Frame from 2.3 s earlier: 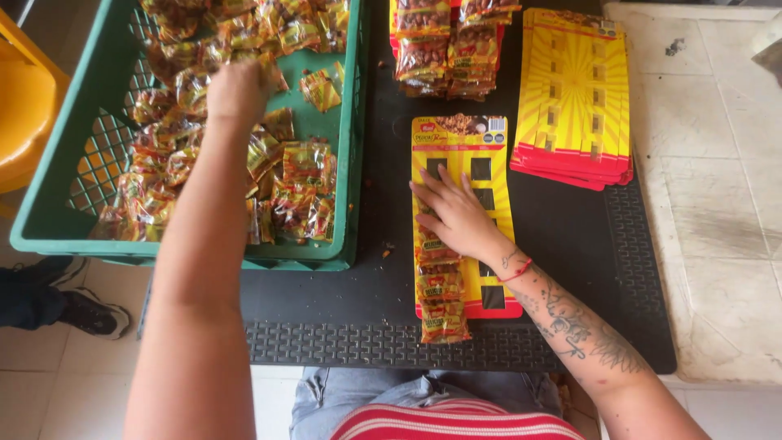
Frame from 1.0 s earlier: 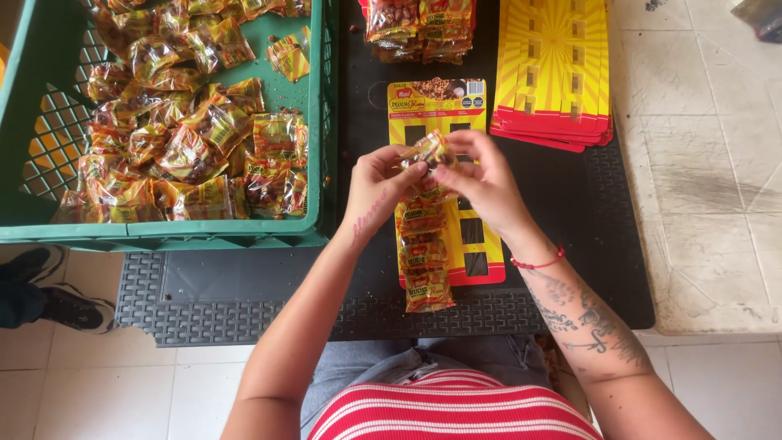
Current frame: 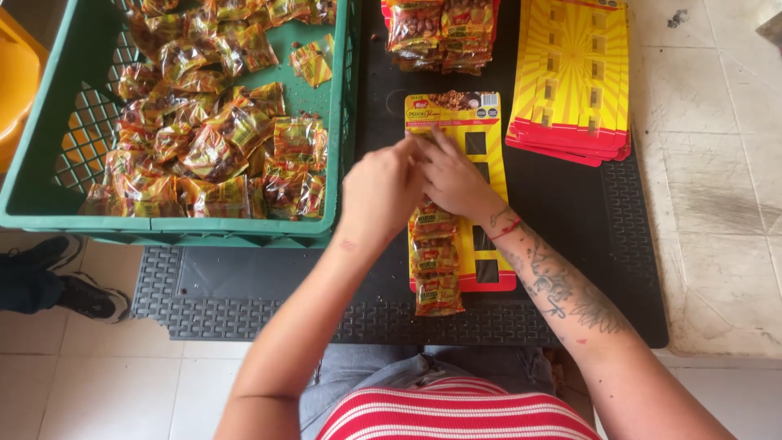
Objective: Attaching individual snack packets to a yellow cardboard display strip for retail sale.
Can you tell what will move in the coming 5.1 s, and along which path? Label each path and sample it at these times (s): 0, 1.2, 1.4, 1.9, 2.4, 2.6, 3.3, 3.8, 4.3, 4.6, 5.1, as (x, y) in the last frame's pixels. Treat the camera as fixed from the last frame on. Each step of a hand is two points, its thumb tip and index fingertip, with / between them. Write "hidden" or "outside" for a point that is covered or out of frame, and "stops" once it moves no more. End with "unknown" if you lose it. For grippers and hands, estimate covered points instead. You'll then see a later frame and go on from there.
orange snack packet: hidden (461, 193) (475, 215) (494, 298) (493, 283) (486, 295) (475, 282) stops
orange snack packet: (298, 138) (298, 138) (298, 138) (298, 138) (298, 138) (298, 138) (297, 135) (443, 168) (469, 238) stops
left hand: (410, 161)/(414, 157) (485, 217)/(449, 179) (469, 239)/(456, 212) (482, 275)/(485, 261) (468, 246)/(483, 238) (460, 226)/(469, 224) (255, 100)/(274, 96) (434, 146)/(428, 143) (471, 204)/(460, 214) (460, 214)/(449, 208) (399, 135)/(392, 146)
right hand: (413, 179)/(408, 166) (464, 215)/(468, 199) (484, 238)/(498, 214) (493, 270)/(493, 264) (503, 255)/(510, 248) (476, 273)/(471, 261) (451, 279)/(453, 236) (466, 214)/(464, 185) (474, 225)/(480, 211) (483, 210)/(487, 210) (454, 236)/(451, 217)

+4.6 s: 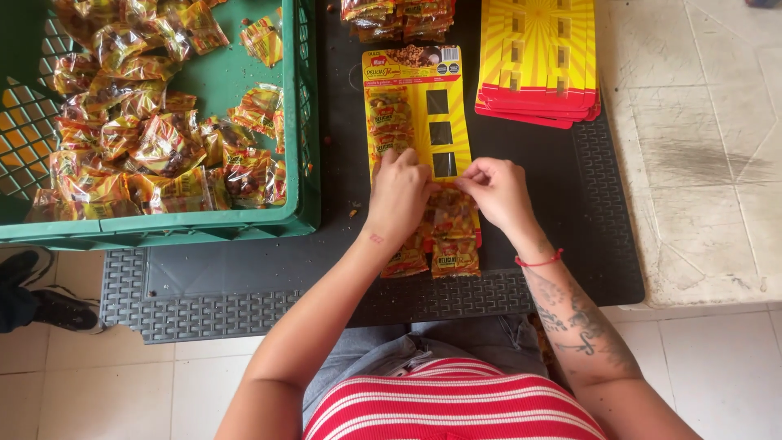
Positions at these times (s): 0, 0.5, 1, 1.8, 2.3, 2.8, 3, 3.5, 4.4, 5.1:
orange snack packet: hidden hidden (173, 125) (440, 179) (438, 201) (450, 183) (447, 171) (442, 179) stops
left hand: (434, 186)/(423, 181) (359, 106)/(354, 118) (202, 138)/(170, 106) (445, 208)/(408, 162) (446, 185)/(451, 193) (432, 167)/(423, 169) (428, 153)/(418, 150) (230, 102)/(245, 80) (405, 200)/(418, 191) (437, 147)/(442, 144)
right hand: (458, 180)/(461, 179) (429, 209)/(425, 190) (427, 220)/(426, 186) (447, 168)/(461, 159) (459, 217)/(462, 213) (465, 165)/(467, 167) (464, 152)/(467, 152) (426, 191)/(423, 150) (449, 160)/(453, 150) (460, 150)/(456, 148)

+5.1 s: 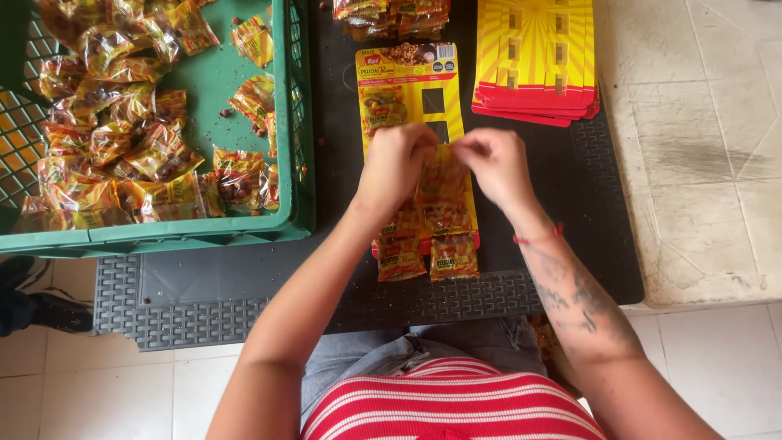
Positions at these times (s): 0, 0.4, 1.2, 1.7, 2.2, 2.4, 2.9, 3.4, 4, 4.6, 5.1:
yellow display card with snack packets: (415, 147) (415, 147) (415, 147) (415, 147) (415, 147) (415, 147) (415, 147) (415, 147) (419, 147) outside outside
orange snack packet: (384, 106) (384, 106) (384, 106) (384, 106) (384, 106) (384, 106) (384, 106) (384, 106) (392, 99) outside outside
orange snack packet: (453, 257) (453, 257) (453, 257) (453, 257) (453, 257) (453, 257) (453, 257) (453, 257) (452, 254) (493, 187) outside
orange snack packet: (447, 218) (447, 218) (447, 218) (447, 218) (447, 218) (447, 218) (447, 218) (447, 218) (446, 213) (498, 123) outside
orange snack packet: (437, 179) (437, 179) (437, 179) (437, 179) (437, 179) (437, 179) (437, 179) (437, 179) (440, 180) (502, 65) outside
orange snack packet: (442, 171) (438, 136) (425, 138) (425, 138) (425, 138) (425, 138) (425, 138) (425, 138) (435, 146) outside outside
orange snack packet: (162, 152) (162, 152) (165, 122) (420, 157) (458, 152) (446, 132) (426, 103) (426, 103) (442, 101) outside hidden
left hand: (432, 145)/(436, 142) (414, 116)/(416, 110) (171, 121)/(172, 117) (389, 172)/(399, 143) (429, 195)/(420, 199) (407, 204)/(403, 204) (397, 205)/(388, 213) (383, 167)/(347, 139) (376, 81)/(379, 89) (350, 180)/(351, 154) (398, 231)/(405, 233)
right hand: (455, 148)/(451, 146) (451, 116)/(440, 111) (423, 164)/(431, 135) (437, 167)/(442, 151) (476, 132)/(481, 130) (454, 105)/(455, 95) (421, 79)/(418, 64) (438, 105)/(456, 91) (449, 141)/(481, 106) (510, 11)/outside outside

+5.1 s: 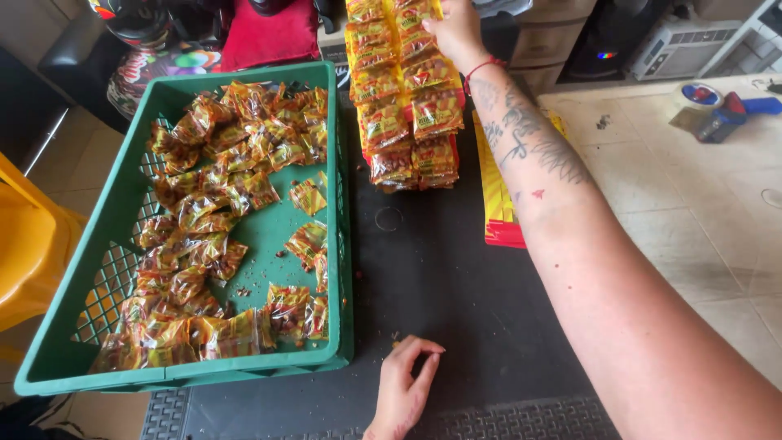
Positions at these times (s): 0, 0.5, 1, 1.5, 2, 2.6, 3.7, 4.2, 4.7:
yellow display card with snack packets: (402, 55) (407, 130) stops
stack of yellow display cards: (503, 189) (530, 185) (520, 296) (518, 298) (518, 298) (518, 298) (518, 298) (518, 298) (512, 300)
empty yellow display card: hidden (529, 182) (514, 290) (509, 283) (518, 285) (511, 280) (513, 286) (513, 276) (543, 279)
left hand: (435, 353)/(442, 354) (442, 359)/(448, 356) (509, 401)/(507, 327) (515, 398)/(508, 329) (513, 397)/(506, 323) (512, 398)/(507, 326) (518, 400)/(506, 327) (501, 243)/(490, 212) (505, 237)/(508, 236)
right hand: (423, 19)/(432, 15) (509, 183)/(525, 159) (496, 234)/(519, 214) (510, 206)/(522, 187) (536, 250)/(534, 236) (516, 216)/(543, 193) (524, 222)/(526, 201) (549, 219)/(536, 225) (539, 220)/(527, 229)

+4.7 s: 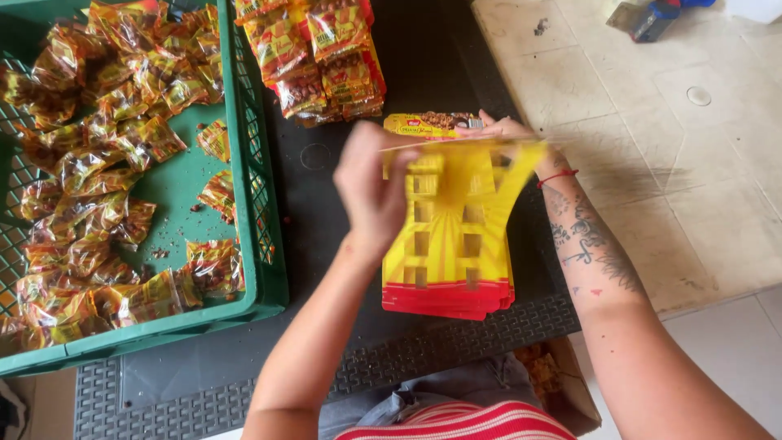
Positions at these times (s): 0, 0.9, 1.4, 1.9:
stack of yellow display cards: (447, 220) (450, 94) (418, 112) (418, 112)
empty yellow display card: (455, 189) (389, 276) (381, 224) (364, 218)
left hand: (415, 149)/(419, 147) (396, 301)/(368, 231) (268, 230)/(253, 206) (157, 222)/(127, 183)
right hand: (473, 135)/(463, 147) (443, 189)/(446, 116) (418, 291)/(398, 196) (403, 292)/(392, 239)

